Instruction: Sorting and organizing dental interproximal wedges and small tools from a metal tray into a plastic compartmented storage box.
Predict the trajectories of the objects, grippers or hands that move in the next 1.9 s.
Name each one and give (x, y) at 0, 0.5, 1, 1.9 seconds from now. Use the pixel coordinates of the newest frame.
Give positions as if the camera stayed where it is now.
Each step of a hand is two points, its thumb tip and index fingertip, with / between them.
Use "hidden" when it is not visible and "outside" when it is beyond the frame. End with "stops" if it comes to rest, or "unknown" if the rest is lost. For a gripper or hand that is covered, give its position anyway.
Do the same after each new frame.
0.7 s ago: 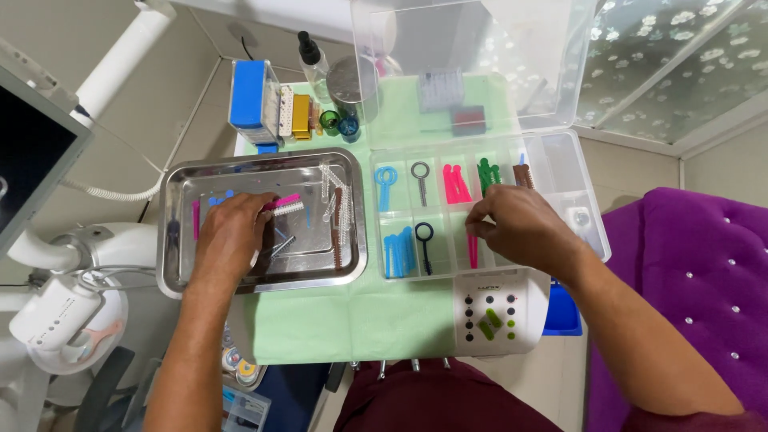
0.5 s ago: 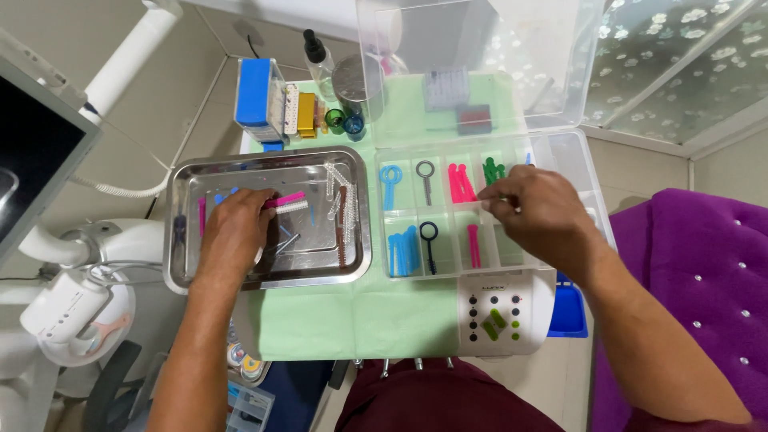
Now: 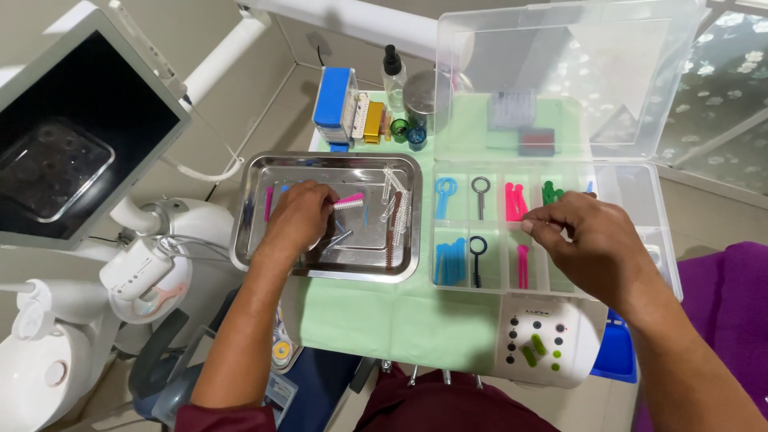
pink ligature tie stick: (347, 199) (354, 202) (403, 195) (573, 215)
left hand: (330, 206)/(333, 199) (346, 206)/(346, 199) (385, 193)/(381, 188) (398, 208)/(394, 189)
right hand: (531, 224)/(529, 221) (534, 229)/(533, 221) (504, 218)/(505, 211) (559, 224)/(547, 203)

